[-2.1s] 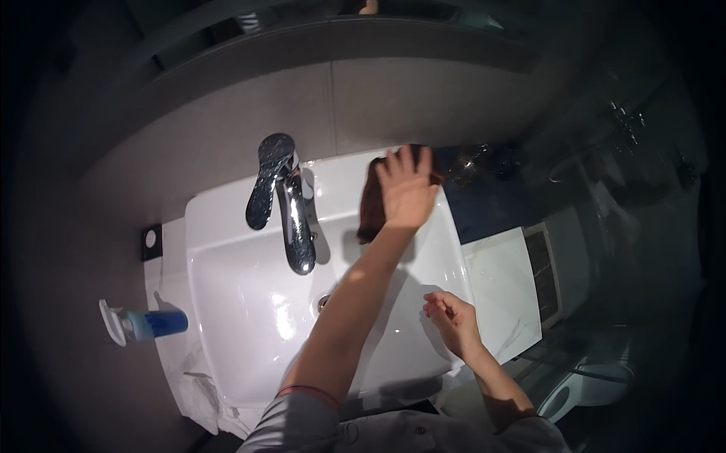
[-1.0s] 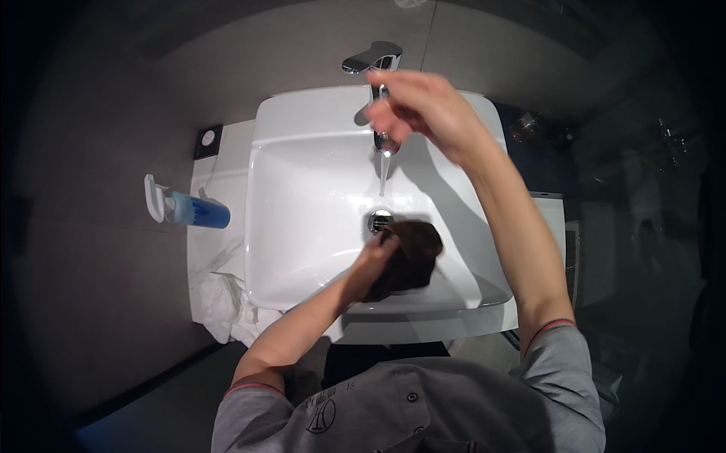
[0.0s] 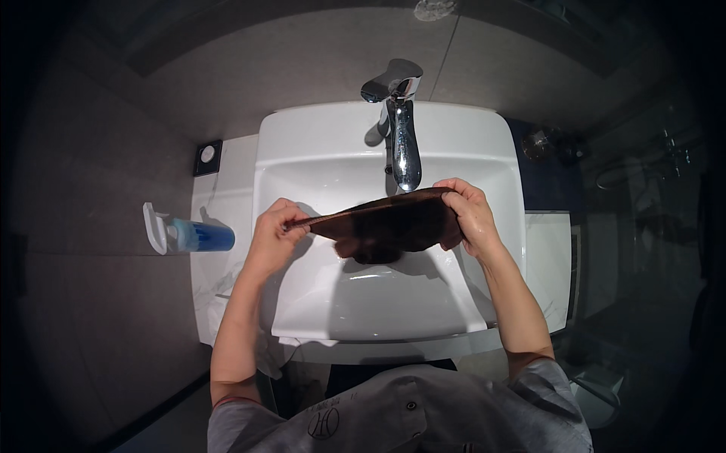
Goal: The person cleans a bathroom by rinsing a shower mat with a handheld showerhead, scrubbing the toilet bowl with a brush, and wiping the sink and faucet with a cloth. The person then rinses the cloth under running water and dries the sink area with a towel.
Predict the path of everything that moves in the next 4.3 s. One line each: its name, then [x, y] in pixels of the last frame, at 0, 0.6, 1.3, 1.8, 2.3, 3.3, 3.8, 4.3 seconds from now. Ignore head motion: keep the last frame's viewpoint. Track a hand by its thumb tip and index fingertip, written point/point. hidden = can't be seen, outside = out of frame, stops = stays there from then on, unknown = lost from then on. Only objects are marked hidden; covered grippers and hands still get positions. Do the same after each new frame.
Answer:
dark brown cleaning cloth: [383, 222] [381, 229] [416, 235] [429, 209] [402, 244] [403, 236] [431, 230] [405, 232]
left hand: [306, 228]/[308, 222] [360, 223]/[340, 191] [398, 257]/[411, 223] [412, 235]/[423, 213] [386, 216]/[385, 205] [381, 219]/[377, 203] [443, 253]/[442, 238] [390, 226]/[388, 206]
right hand: [447, 196]/[438, 186] [407, 254]/[414, 214] [460, 232]/[457, 208] [445, 214]/[438, 205] [420, 222]/[416, 219] [425, 214]/[422, 213] [445, 204]/[426, 207] [439, 217]/[439, 219]

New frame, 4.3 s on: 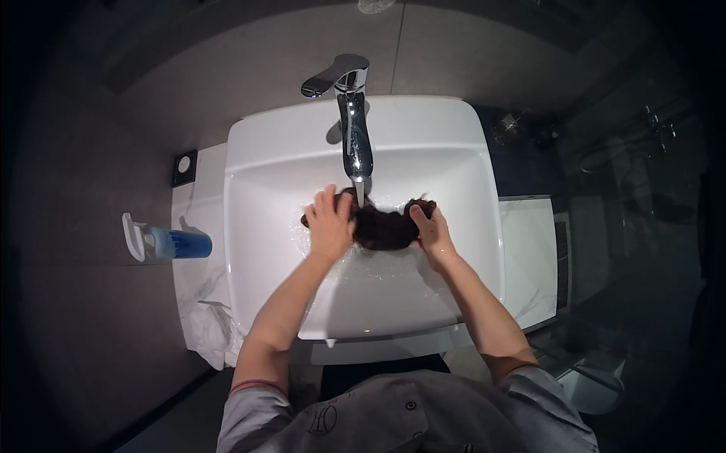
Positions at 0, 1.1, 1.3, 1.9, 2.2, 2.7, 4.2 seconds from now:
dark brown cleaning cloth: [378, 228] [380, 223] [370, 224] [356, 244] [368, 228] [362, 242] [360, 246]
left hand: [364, 223]/[360, 202] [337, 245]/[334, 220] [318, 251]/[317, 218] [329, 236]/[321, 215] [356, 206]/[383, 192] [366, 238]/[383, 241] [361, 257]/[354, 253]
right hand: [412, 210]/[412, 212] [402, 250]/[413, 207] [364, 246]/[356, 207] [387, 233]/[382, 214] [380, 237]/[367, 212] [419, 199]/[399, 190] [368, 225]/[366, 238]

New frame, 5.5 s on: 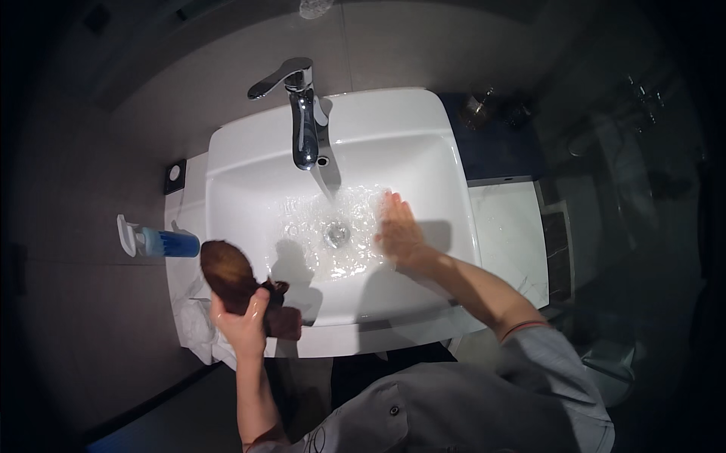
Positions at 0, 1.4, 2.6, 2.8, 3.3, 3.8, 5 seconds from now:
dark brown cleaning cloth: [244, 289] [180, 376] [328, 323] [415, 308] [484, 225] [491, 249] [242, 372]
white towel: [202, 328] [202, 328] [512, 356] [515, 365] [504, 389] [532, 317] [200, 320]
left hand: [263, 286]/[242, 273] [178, 369]/[174, 363] [329, 320]/[346, 306] [432, 302]/[454, 287] [495, 204]/[488, 182] [489, 251]/[494, 225] [245, 368]/[230, 364]
right hand: [380, 233]/[385, 202] [255, 298]/[243, 283] [533, 347]/[529, 334] [532, 359]/[528, 348] [509, 404]/[506, 398] [539, 347]/[538, 339] [181, 257]/[178, 221]

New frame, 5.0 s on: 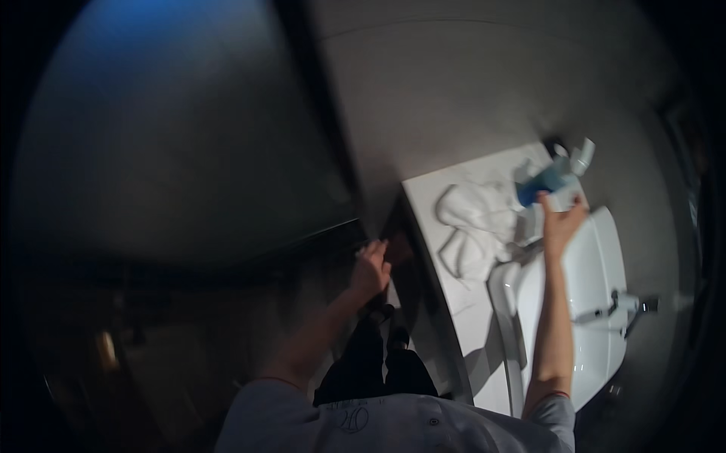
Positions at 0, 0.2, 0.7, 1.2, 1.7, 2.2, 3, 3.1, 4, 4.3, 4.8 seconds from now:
dark brown cleaning cloth: [381, 260] [364, 328] [288, 410] [264, 426] [263, 417] [243, 412] [131, 373] [118, 378] hidden hidden hidden
spray bottle of blue cleaner: [549, 179] [554, 159] [391, 262] [205, 395] [230, 413] [241, 411] hidden hidden hidden hidden hidden
left hand: [387, 263]/[386, 244] [362, 334]/[357, 320] [276, 408]/[282, 407] [262, 425]/[265, 425] [260, 415]/[264, 416] [242, 412]/[246, 414] [212, 434]/[214, 435] [218, 443]/[220, 444] [456, 229]/[478, 183] [459, 193]/[462, 177] unknown
right hand: [530, 193]/[558, 186] [554, 150]/[571, 134] [412, 259]/[419, 220] [215, 395]/[210, 385] [241, 412]/[231, 409] [250, 404]/[242, 407] [124, 366]/[125, 365] [116, 376]/[114, 373] outside [641, 333]/[655, 323] unknown

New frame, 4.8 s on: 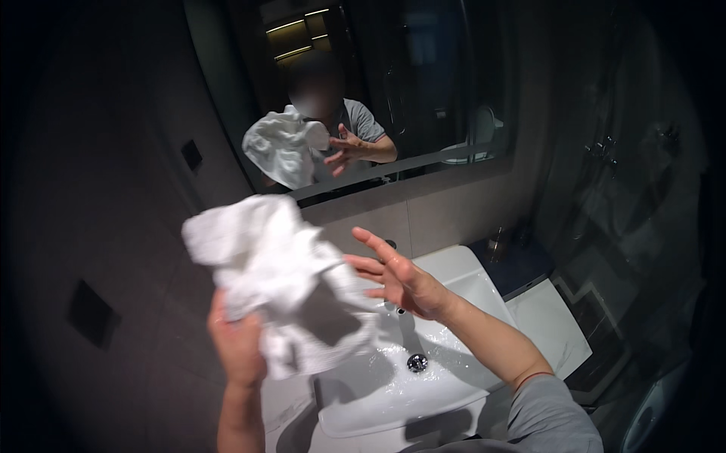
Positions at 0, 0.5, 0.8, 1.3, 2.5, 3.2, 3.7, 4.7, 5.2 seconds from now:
white towel: [281, 283] [469, 81] [268, 210] [367, 270] [457, 221] [430, 334] [417, 323] [396, 298] [399, 320]
left hand: [258, 308]/[251, 281] [315, 350]/[312, 331] [291, 359]/[294, 352] [296, 371]/[301, 367] [398, 236]/[399, 226] [396, 347]/[390, 333] [399, 328]/[396, 315] [381, 250]/[387, 261] [384, 276]/[392, 284]
right hand: [393, 276]/[351, 247] [445, 97]/[456, 83] [277, 198]/[261, 195] [382, 269]/[373, 249] [477, 233]/[480, 201] [446, 294]/[434, 301] [417, 296]/[413, 293] [385, 243]/[397, 251] [399, 262]/[399, 277]

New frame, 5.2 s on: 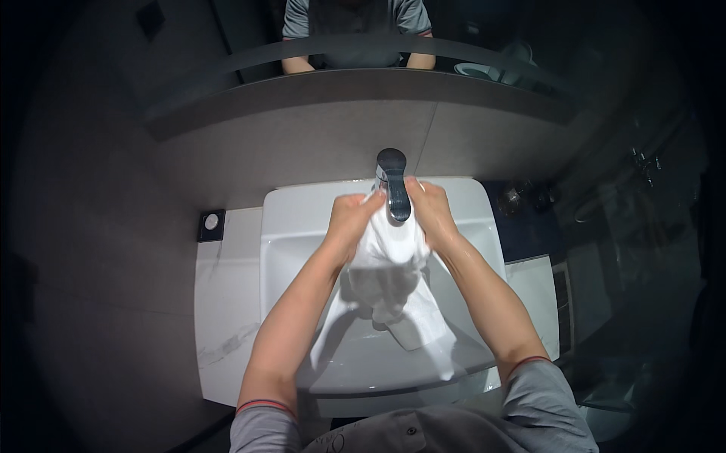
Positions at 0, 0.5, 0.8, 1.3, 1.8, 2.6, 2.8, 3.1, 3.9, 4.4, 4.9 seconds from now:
white towel: [389, 260] [392, 271] [405, 335] [393, 298] [378, 235] [352, 237] [323, 239] [296, 276] [282, 250] [275, 272] [284, 383]
left hand: [384, 197]/[391, 209] [385, 198]/[395, 212] [397, 358]/[400, 357] [330, 249]/[333, 246] [376, 182]/[373, 175] [316, 261]/[316, 246] [289, 274]/[286, 263] [272, 333]/[271, 330] [220, 348]/[215, 339] [217, 357]/[217, 351] [213, 302]/[214, 296]
right hand: [408, 182]/[403, 201] [406, 198]/[404, 215] [424, 323]/[426, 322] [462, 235]/[462, 230] [393, 180]/[391, 178] [335, 201]/[346, 180] [285, 207]/[287, 190] [252, 285]/[249, 261] [249, 223]/[252, 202] [215, 268]/[215, 256] [249, 421]/[251, 415]

